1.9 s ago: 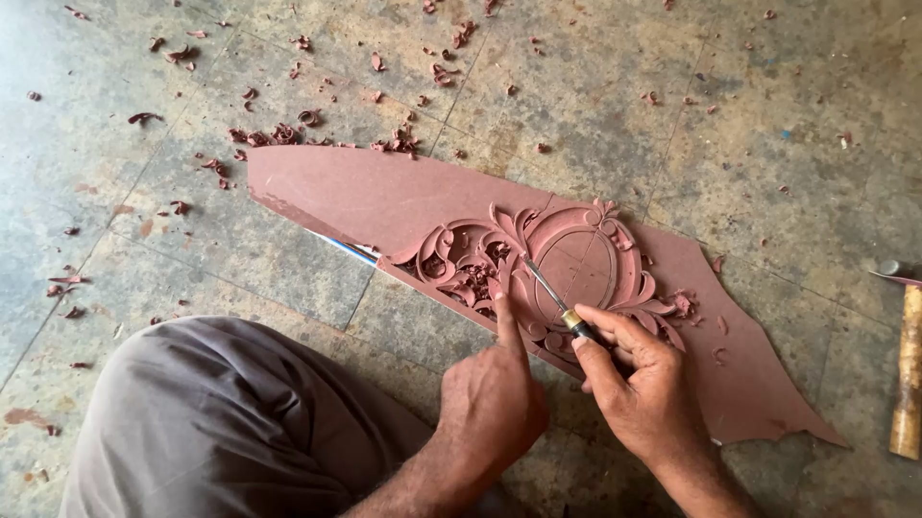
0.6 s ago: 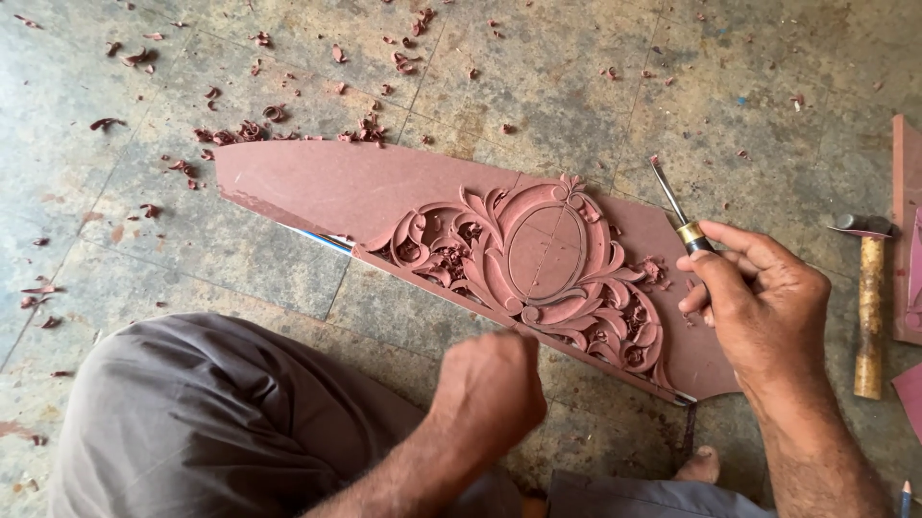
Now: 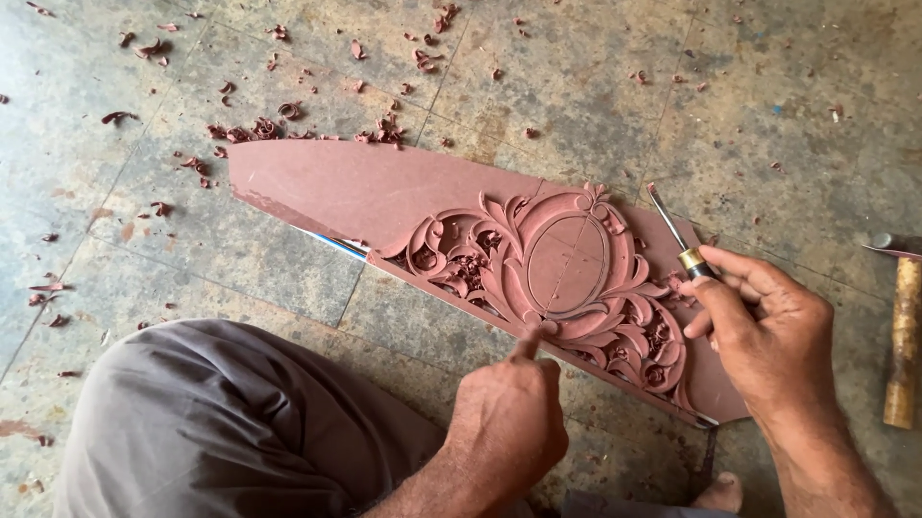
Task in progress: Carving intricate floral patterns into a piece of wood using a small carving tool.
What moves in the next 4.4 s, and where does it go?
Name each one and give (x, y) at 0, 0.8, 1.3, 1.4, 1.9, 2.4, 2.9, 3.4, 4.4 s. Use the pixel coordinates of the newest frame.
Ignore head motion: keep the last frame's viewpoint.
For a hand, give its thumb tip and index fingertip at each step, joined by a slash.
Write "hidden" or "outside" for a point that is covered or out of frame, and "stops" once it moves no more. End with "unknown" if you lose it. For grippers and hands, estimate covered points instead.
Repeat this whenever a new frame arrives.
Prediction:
small carving chisel with black handle: (691, 259) (677, 279) (669, 305) (682, 308) (733, 302) (693, 295) (664, 295) (658, 314) (655, 308)
left hand: (534, 398)/(532, 400) (494, 361)/(494, 343) (555, 463)/(563, 462) (543, 475)/(561, 468) (508, 400)/(497, 407) (494, 355)/(482, 342) (501, 356)/(484, 359) (499, 331)/(491, 337) (507, 329)/(485, 310)
right hand: (701, 285)/(702, 254) (683, 306)/(683, 271) (681, 337)/(679, 297) (691, 340)/(690, 298) (717, 337)/(727, 313) (685, 323)/(690, 323) (665, 318)/(675, 308) (654, 332)/(670, 330) (642, 335)/(656, 336)

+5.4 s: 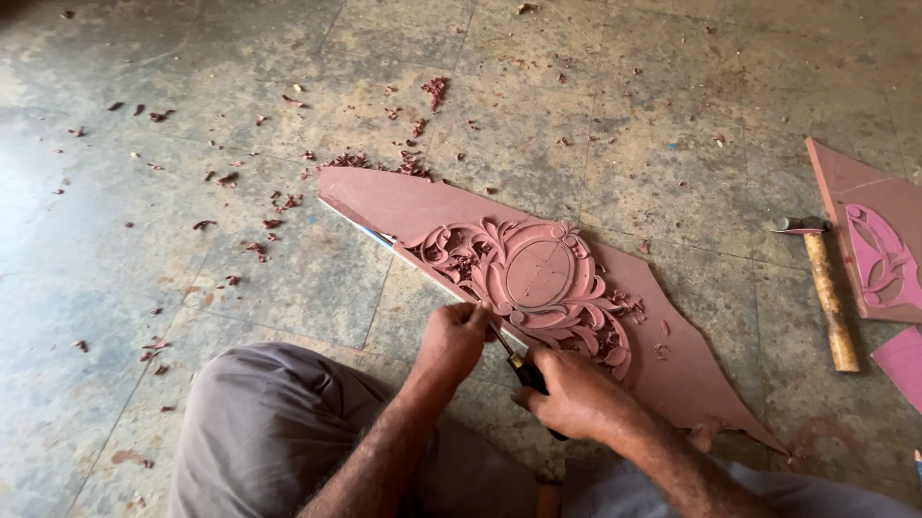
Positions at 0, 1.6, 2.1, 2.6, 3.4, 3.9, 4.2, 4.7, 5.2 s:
small carving chisel with black handle: (517, 363) (680, 319) (616, 337) (531, 360) (614, 260) (641, 231) (629, 234) (585, 260) (520, 323)
right hand: (517, 398)/(529, 367) (662, 343)/(678, 331) unknown

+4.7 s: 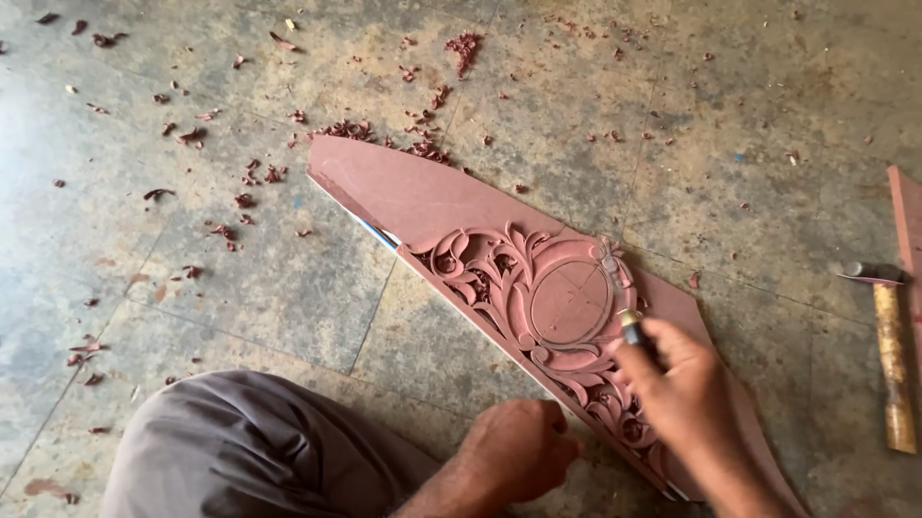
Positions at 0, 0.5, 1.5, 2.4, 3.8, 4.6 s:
small carving chisel with black handle: (630, 319) (542, 384) (540, 393) (538, 385) (553, 405) (543, 397)
left hand: (580, 447)/(564, 443) (513, 344)/(503, 359) (523, 356)/(432, 246) (524, 348)/(433, 255) (528, 362)/(431, 259) (524, 357)/(431, 260)
right hand: (621, 345)/(622, 337) (544, 414)/(546, 376) (541, 417)/(545, 381) (540, 410)/(544, 380) (556, 430)/(559, 394) (542, 418)/(546, 385)

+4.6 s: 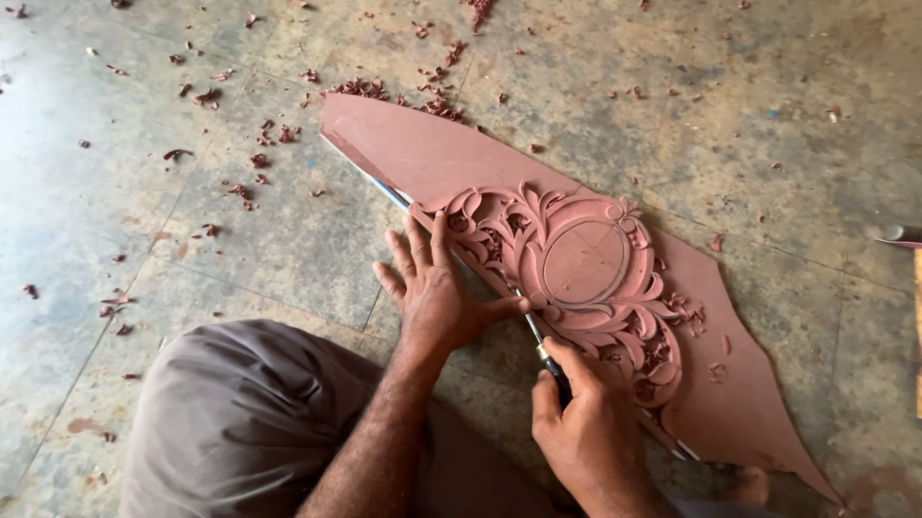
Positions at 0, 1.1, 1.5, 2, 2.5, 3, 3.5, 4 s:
small carving chisel with black handle: (545, 351) (561, 331) (543, 358) (543, 348) (552, 319) (546, 343) (540, 350) (544, 323)
left hand: (527, 312)/(434, 215) (484, 260)/(424, 216) (534, 316)/(431, 217) (532, 306)/(433, 215) (528, 286)/(435, 211) (532, 299)/(429, 217) (532, 309)/(429, 216) (521, 289)/(431, 217)
right hand: (543, 372)/(549, 339) (570, 349)/(571, 322) (545, 377)/(551, 346) (547, 364)/(551, 337) (560, 333)/(555, 314) (548, 366)/(551, 335) (542, 376)/(551, 339) (555, 342)/(549, 322)

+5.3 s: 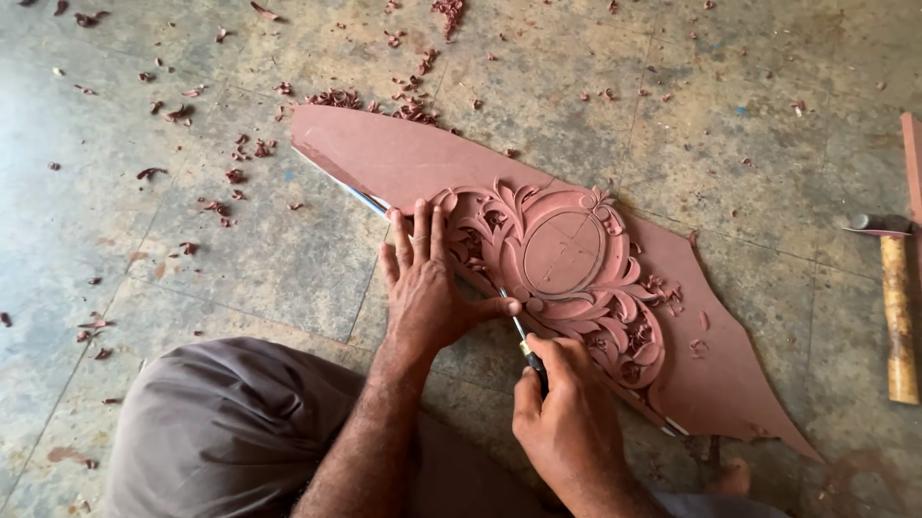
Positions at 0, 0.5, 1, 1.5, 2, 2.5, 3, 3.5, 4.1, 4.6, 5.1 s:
small carving chisel with black handle: (527, 348) (531, 332) (560, 303) (529, 347) (527, 338) (538, 319) (528, 339) (522, 343) (531, 325) (558, 305) (585, 290)
left hand: (523, 315)/(441, 202) (520, 302)/(441, 206) (524, 303)/(442, 201) (525, 320)/(445, 201) (524, 310)/(449, 201) (521, 301)/(446, 204) (524, 320)/(444, 205) (521, 318)/(446, 201) (517, 299)/(446, 203) (518, 294)/(446, 203) (518, 318)/(447, 201)
right hand: (530, 372)/(537, 338) (538, 349)/(537, 324) (565, 326)/(558, 300) (529, 369)/(535, 338) (531, 359)/(535, 331) (549, 331)/(540, 311) (530, 358)/(535, 333) (524, 367)/(532, 332) (538, 339)/(536, 318) (570, 321)/(559, 306) (594, 309)/(588, 288)

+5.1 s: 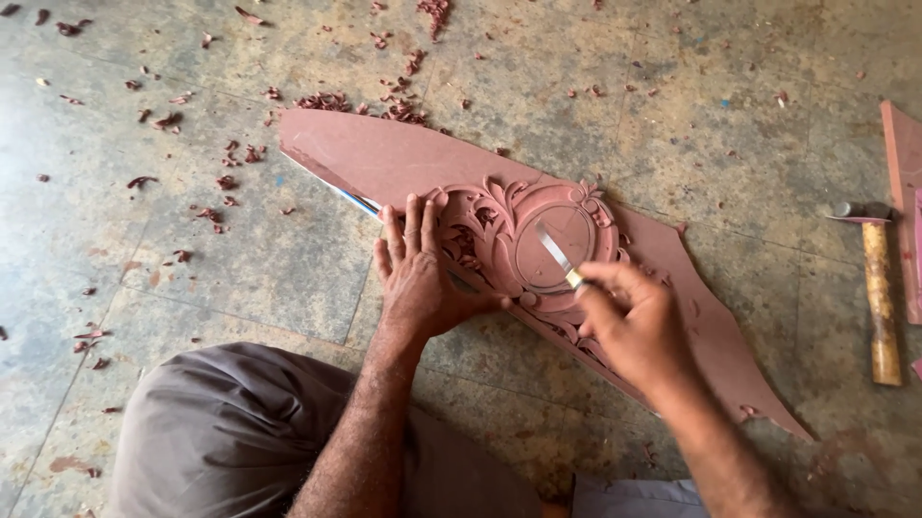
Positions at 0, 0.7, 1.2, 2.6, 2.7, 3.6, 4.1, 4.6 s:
small carving chisel with black handle: (573, 278) (524, 324) (528, 307) (525, 319) (524, 314) (523, 319) (555, 286) (575, 270)
left hand: (509, 309)/(436, 195) (512, 309)/(435, 196) (510, 295)/(437, 196) (507, 293)/(437, 193) (504, 291)/(437, 194) (507, 293)/(437, 193) (495, 281)/(430, 195) (501, 317)/(498, 286)
right hand: (582, 297)/(576, 276) (530, 342)/(531, 316) (538, 325)/(529, 304) (536, 334)/(528, 312) (538, 329)/(529, 309) (530, 336)/(530, 313) (565, 305)/(557, 292) (584, 285)/(579, 264)

